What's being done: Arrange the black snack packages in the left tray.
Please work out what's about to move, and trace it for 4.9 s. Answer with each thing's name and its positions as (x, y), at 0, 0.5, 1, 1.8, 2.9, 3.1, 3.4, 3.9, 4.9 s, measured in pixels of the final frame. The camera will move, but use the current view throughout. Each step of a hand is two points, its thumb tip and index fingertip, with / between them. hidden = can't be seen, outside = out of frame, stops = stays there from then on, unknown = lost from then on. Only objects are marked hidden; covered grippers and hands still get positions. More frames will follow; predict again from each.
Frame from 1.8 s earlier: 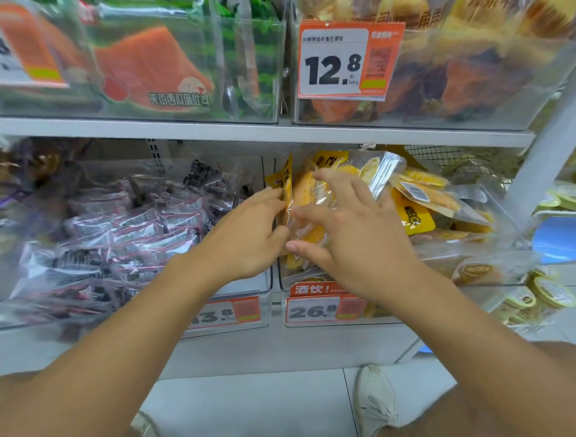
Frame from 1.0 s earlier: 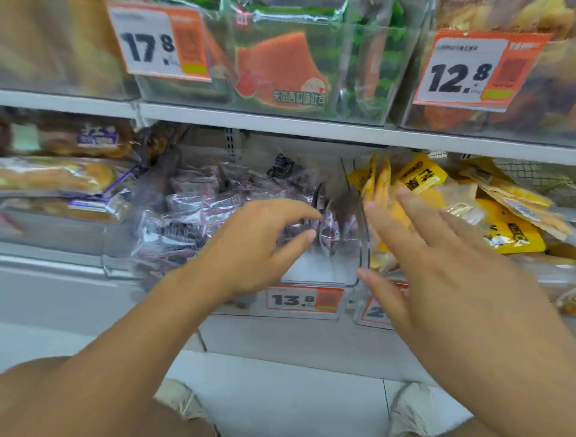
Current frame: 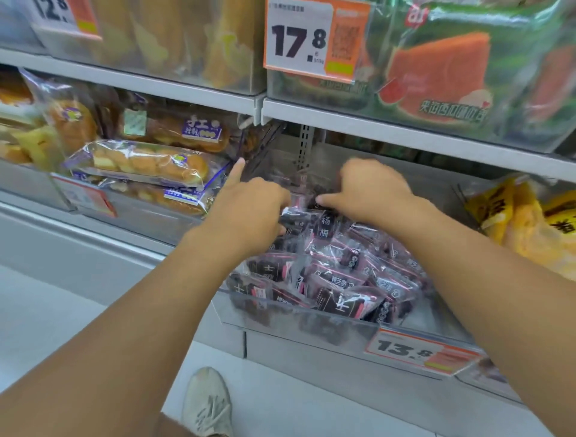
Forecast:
black snack package with pink trim: (295, 221) (291, 224) (286, 224) (278, 215) (275, 226) (277, 219) (280, 224) (275, 226) (273, 225)
left hand: (287, 224)/(279, 215) (286, 257)/(284, 233) (286, 253)/(287, 216) (271, 233)/(261, 221) (258, 230)/(269, 210) (253, 211)/(268, 198) (255, 216)/(270, 206) (276, 225)/(268, 207) (264, 223)/(264, 203)
right hand: (318, 200)/(349, 194) (277, 212)/(292, 205) (272, 199)/(284, 156) (285, 193)/(293, 190) (284, 220)/(297, 216) (283, 213)/(299, 196) (282, 220)/(296, 198) (289, 217)/(284, 211) (285, 214)/(292, 234)

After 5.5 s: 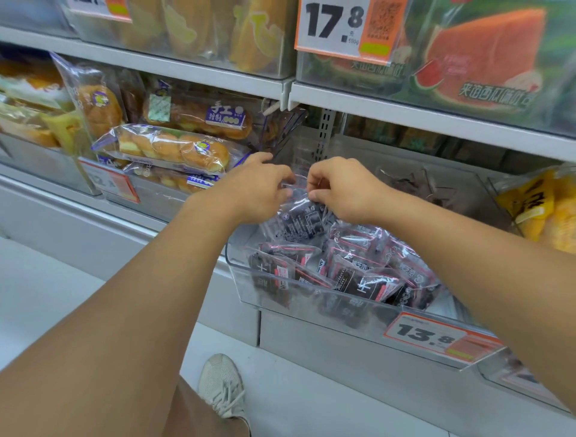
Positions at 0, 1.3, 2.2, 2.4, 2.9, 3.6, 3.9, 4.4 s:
black snack package with small print: (300, 216) (288, 221) (284, 232) (283, 231) hidden hidden hidden hidden
black snack package with white label: (272, 275) (272, 275) (272, 275) (272, 275) (270, 276) (273, 259) (275, 265) (278, 267)
left hand: (293, 192)/(292, 178) (281, 210)/(296, 201) (267, 201)/(285, 203) (279, 208)/(286, 207) (289, 262)/(283, 246) (285, 242)/(277, 233) (274, 271)/(273, 251) (333, 224)/(306, 174)
right hand: (308, 193)/(311, 196) (292, 247)/(304, 242) (301, 299)/(309, 273) (295, 266)/(303, 265) (279, 226)/(281, 233) (286, 261)/(297, 250) (322, 213)/(318, 209) (320, 179)/(313, 180)

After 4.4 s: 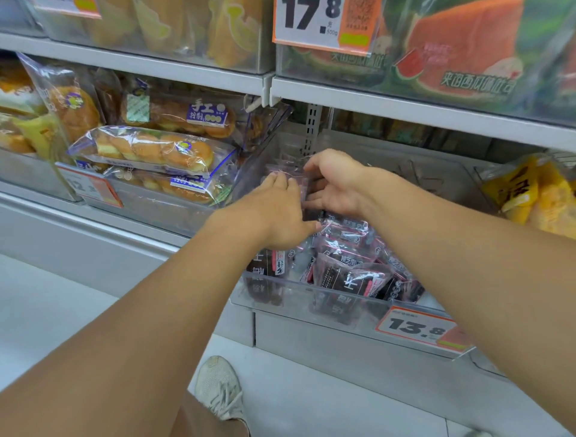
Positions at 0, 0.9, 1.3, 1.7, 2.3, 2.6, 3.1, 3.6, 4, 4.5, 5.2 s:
clear and black snack package: hidden (330, 180) (329, 182) (329, 186) (320, 174) (317, 169) (335, 161) (340, 176) (335, 180) (336, 191) (340, 189)
left hand: (321, 221)/(292, 171) (322, 223)/(310, 191) (338, 210)/(326, 179) (320, 176)/(321, 175) (297, 154)/(296, 158) (291, 150)/(289, 152) (285, 132)/(295, 127) (322, 176)/(325, 181) (318, 197)/(337, 171) (331, 208)/(314, 193) (339, 225)/(329, 203)
right hand: (306, 175)/(300, 177) (366, 178)/(341, 165) (365, 196)/(374, 179) (333, 185)/(336, 174) (338, 202)/(344, 210) (339, 208)/(346, 197) (359, 220)/(354, 200) (350, 215)/(345, 205) (328, 198)/(344, 194) (335, 171)/(336, 175) (340, 195)/(363, 163)

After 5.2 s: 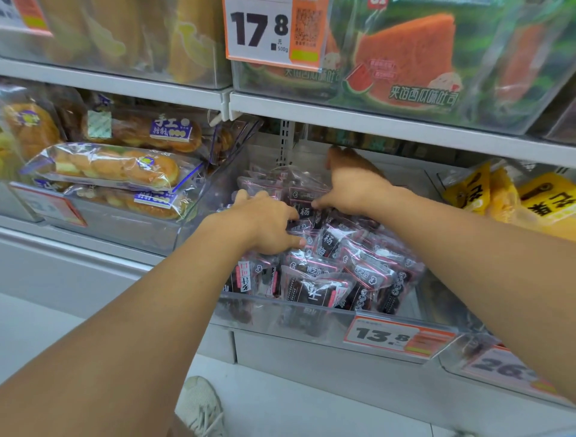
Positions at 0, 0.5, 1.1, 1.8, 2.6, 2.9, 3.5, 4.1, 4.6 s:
black snack package with white lettering: (311, 292) (311, 292) (311, 292) (311, 292) (311, 292) (311, 292) (311, 292) (298, 285) (289, 281)
black snack package with pink trim: (304, 241) (307, 241) (310, 243) (307, 239) (304, 236) (302, 229) (284, 237) (287, 231) hidden
left hand: (308, 235)/(300, 214) (306, 238)/(289, 236) (307, 249)/(299, 238) (304, 243)/(312, 228) (300, 235)/(304, 226) (301, 223)/(300, 216) (296, 212)/(293, 209) (266, 261)/(263, 243) (290, 273)/(277, 252)
right hand: (309, 206)/(330, 173) (322, 226)/(328, 217) (306, 217)/(291, 208) (321, 213)/(308, 172) (306, 214)/(304, 218) (318, 205)/(317, 221) (298, 248)/(298, 236) (308, 302)/(304, 263) (321, 265)/(347, 228)

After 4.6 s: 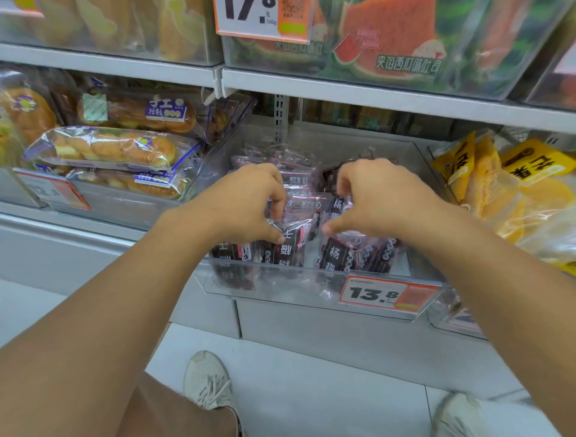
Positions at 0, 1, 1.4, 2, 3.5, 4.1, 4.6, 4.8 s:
black snack package with white lettering: (286, 248) (275, 256) (280, 261) stops
left hand: (287, 244)/(274, 223) (284, 230)/(288, 223) (295, 245)/(281, 229) (322, 216)/(306, 195) (337, 198)/(324, 158) (335, 197)/(321, 195) (330, 200)/(315, 198) (332, 201)/(317, 191)
right hand: (315, 233)/(339, 199) (280, 259)/(287, 253) (316, 220)/(328, 211) (314, 212)/(310, 202) (347, 150)/(346, 141) (338, 171)/(324, 164) (344, 202)/(352, 206) (342, 200)/(345, 198)

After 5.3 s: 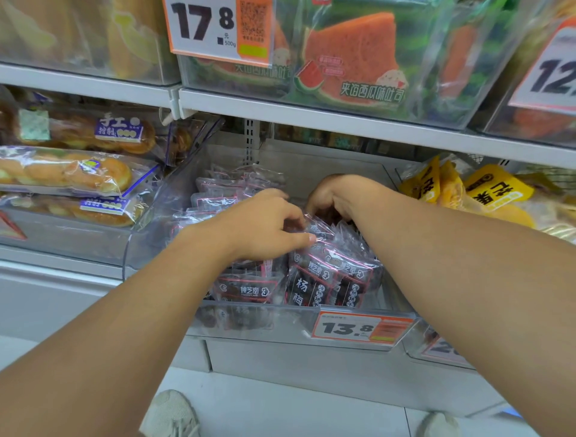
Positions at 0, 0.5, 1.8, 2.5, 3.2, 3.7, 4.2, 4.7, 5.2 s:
clear packet of dark fruit: hidden (304, 196) (310, 196) (295, 207) (300, 215) (298, 209) (306, 217) hidden hidden
left hand: (314, 234)/(306, 230) (299, 228)/(292, 234) (302, 215)/(294, 219) (296, 223)/(288, 189) (301, 224)/(286, 199) (300, 221)/(283, 208) (310, 282)/(315, 270) (313, 261)/(279, 258) (285, 227)/(259, 243)
right hand: (307, 225)/(314, 228) (310, 205)/(311, 181) (326, 189)/(320, 182) (299, 246)/(294, 204) (306, 235)/(328, 173) (295, 218)/(324, 174) (333, 272)/(340, 253) (306, 249)/(287, 225) (302, 243)/(289, 219)

